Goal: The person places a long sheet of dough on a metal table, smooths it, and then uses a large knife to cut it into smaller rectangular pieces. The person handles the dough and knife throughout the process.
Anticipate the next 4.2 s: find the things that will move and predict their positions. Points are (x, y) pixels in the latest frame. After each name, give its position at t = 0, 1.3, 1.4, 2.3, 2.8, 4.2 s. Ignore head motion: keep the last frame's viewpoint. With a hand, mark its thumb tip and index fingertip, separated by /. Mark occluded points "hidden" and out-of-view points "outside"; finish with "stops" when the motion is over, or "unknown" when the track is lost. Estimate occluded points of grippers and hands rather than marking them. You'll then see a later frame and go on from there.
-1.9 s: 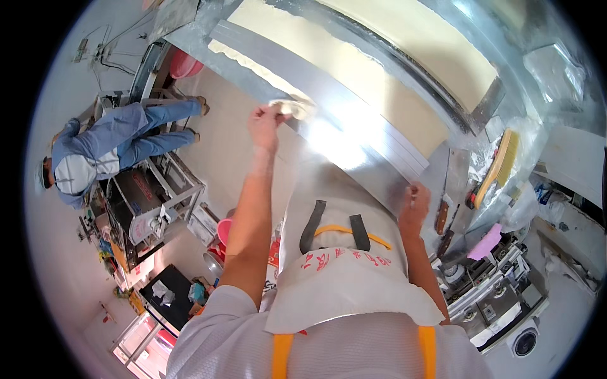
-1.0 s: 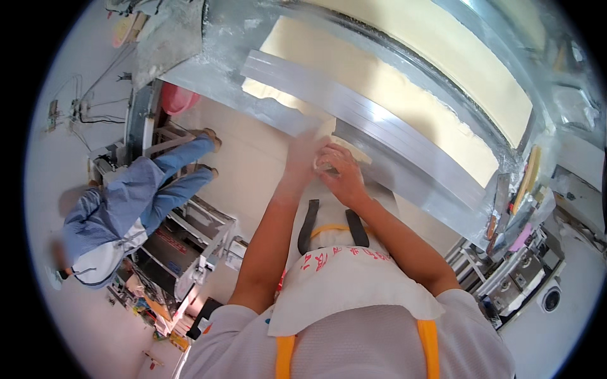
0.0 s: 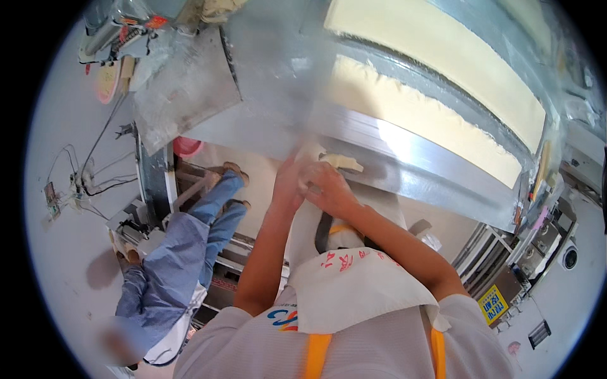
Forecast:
long metal straightedge: (410, 150) (418, 151) (421, 148) (446, 140) (445, 144) (409, 136)
left hand: (304, 156)/(308, 153) (459, 191)/(471, 172) (460, 190)/(473, 171) (462, 180)/(475, 167) (462, 181)/(475, 167) (298, 127)/(281, 124)
right hand: (306, 192)/(303, 180) (508, 207)/(507, 207) (508, 205)/(507, 204) (507, 200)/(505, 200) stops

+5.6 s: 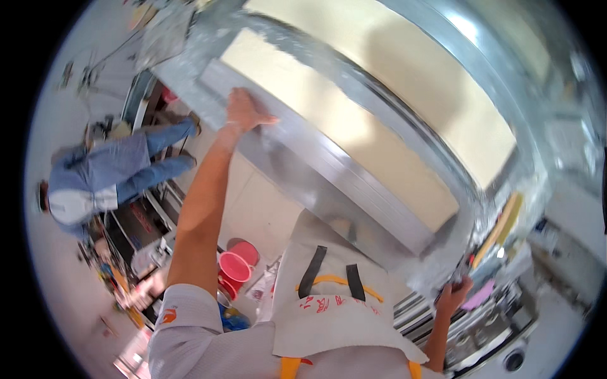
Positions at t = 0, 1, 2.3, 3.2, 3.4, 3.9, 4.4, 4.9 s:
long metal straightedge: (322, 154) (308, 134) stops
cleaver with wooden handle: (468, 254) (231, 64) (230, 67) (225, 63) (225, 65) (222, 63) (289, 109) (370, 172)
left hand: (272, 121)/(240, 89) (284, 123)/(245, 94) (284, 124)/(245, 93) (283, 125)/(246, 94) (284, 124)/(246, 93) (283, 123)/(250, 88) (283, 122)/(245, 92) (277, 121)/(248, 95)
right hand: (450, 282)/(461, 277) (243, 73)/(248, 66) (246, 76)/(250, 69) (246, 72)/(250, 65) (244, 72)/(247, 64) (243, 74)/(246, 69) (312, 129)/(311, 123) (389, 198)/(389, 190)

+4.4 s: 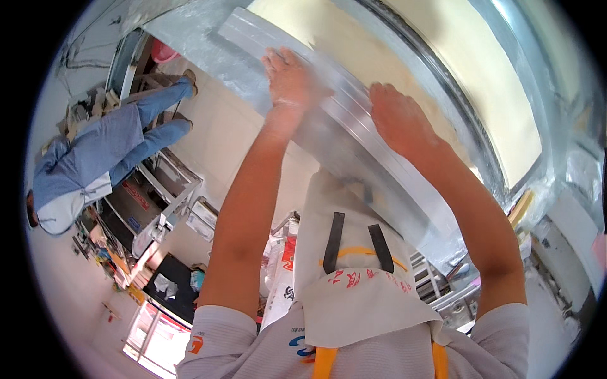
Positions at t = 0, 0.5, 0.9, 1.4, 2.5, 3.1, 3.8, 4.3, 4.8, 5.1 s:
long metal straightedge: (349, 107) (349, 107) (349, 107) (349, 107) (349, 107) (383, 154) (410, 119) (410, 115) (408, 117) (397, 108)
cleaver with wooden handle: (358, 83) (425, 163) (414, 150) (440, 185) (466, 228) (476, 224) stops
left hand: (329, 91)/(282, 49) (320, 88)/(284, 52) (407, 166)/(391, 132) (414, 173)/(386, 129) (350, 136)/(390, 113) (346, 120)/(387, 103) (368, 86)/(406, 79) (368, 88)/(406, 79) (364, 90)/(403, 80) (375, 104)/(396, 65)
right hand: (378, 110)/(378, 102) (442, 192)/(445, 184) (441, 187)/(443, 179) (457, 216)/(457, 204) (454, 253)/(464, 249) (459, 229)/(456, 229) (473, 211)/(467, 213) (472, 210)/(466, 214) (471, 207)/(465, 210) (471, 214)/(465, 217)

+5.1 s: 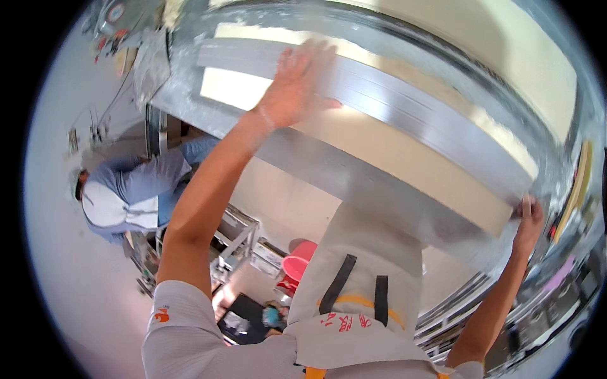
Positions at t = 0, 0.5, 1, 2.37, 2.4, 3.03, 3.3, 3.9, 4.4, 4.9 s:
long metal straightedge: (384, 97) (390, 86) (389, 75) (399, 79) (400, 80) (381, 104) (400, 110) (409, 112) (403, 115) (373, 94)
cleaver with wooden handle: (538, 208) (538, 208) (538, 208) (538, 208) (538, 208) (538, 208) (538, 208) (538, 208) (531, 212) (537, 239)
left hand: (338, 102)/(334, 50) (337, 106)/(325, 54) (337, 106)/(324, 54) (336, 106)/(323, 56) (336, 106)/(324, 56) (331, 100)/(323, 54) (327, 98)/(323, 53) (326, 96)/(324, 54) (312, 91)/(287, 56) (319, 95)/(266, 61)
right hand: (526, 197)/(522, 203) (535, 197)/(531, 202) (536, 197)/(533, 205) (537, 197)/(534, 205) (537, 197)/(534, 205) (526, 195)/(521, 202) (522, 194)/(519, 198) (519, 186)/(515, 190) (522, 233)/(526, 235) (524, 269)/(535, 264)

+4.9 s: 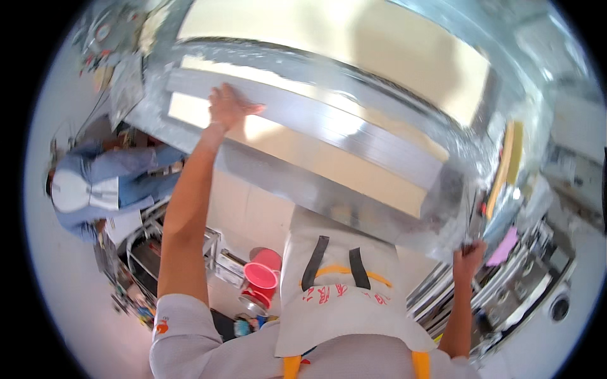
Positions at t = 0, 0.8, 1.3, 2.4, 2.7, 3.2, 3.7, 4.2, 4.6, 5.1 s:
cleaver with wooden handle: (471, 220) (196, 60) (197, 63) (465, 176) (476, 188) (478, 198) (463, 196) stops
narrow ragged dough trimming: (324, 96) (324, 96) (324, 96) (324, 96) (324, 96) (324, 96) (325, 104) (252, 57) (225, 65) (230, 58)
left hand: (260, 112)/(222, 85) (273, 109)/(228, 87) (275, 108)/(229, 86) (259, 111)/(222, 91) (258, 111)/(218, 87) (257, 111)/(241, 86) (324, 99)/(328, 93) (224, 44)/(229, 34) (205, 53)/(198, 53) (192, 48)/(186, 47)
right hand: (459, 248)/(471, 242) (201, 63)/(205, 55) (205, 66)/(211, 60) (486, 195)/(486, 185) (496, 209)/(496, 199) (472, 233)/(482, 222) (452, 229)/(463, 225) (454, 215)/(462, 208) (420, 205)/(430, 199) (363, 181)/(371, 172)

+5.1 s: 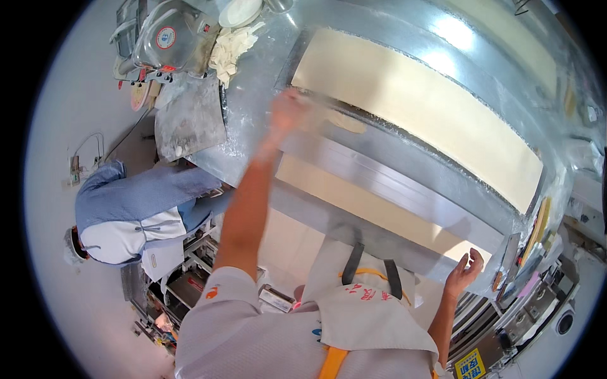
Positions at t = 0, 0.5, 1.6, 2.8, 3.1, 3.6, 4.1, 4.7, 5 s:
long metal straightedge: (394, 185) (394, 185) (437, 117) (441, 114) stops
long dough sheet: (379, 208) (379, 208) (379, 208) (391, 205) (391, 204) (391, 204) (400, 209) stops
left hand: (308, 105)/(298, 100) (276, 110)/(265, 101) (284, 55)/(280, 52) (298, 143)/(287, 138) (294, 141)/(288, 137) (296, 142)/(294, 137) stops
right hand: (467, 256)/(473, 251) (459, 260)/(466, 254) (533, 203)/(537, 200) (495, 241)/(496, 238) (496, 244)/(496, 241) (493, 241)/(494, 238) (487, 246)/(492, 243) (493, 237)/(499, 234) (490, 238)/(493, 236)

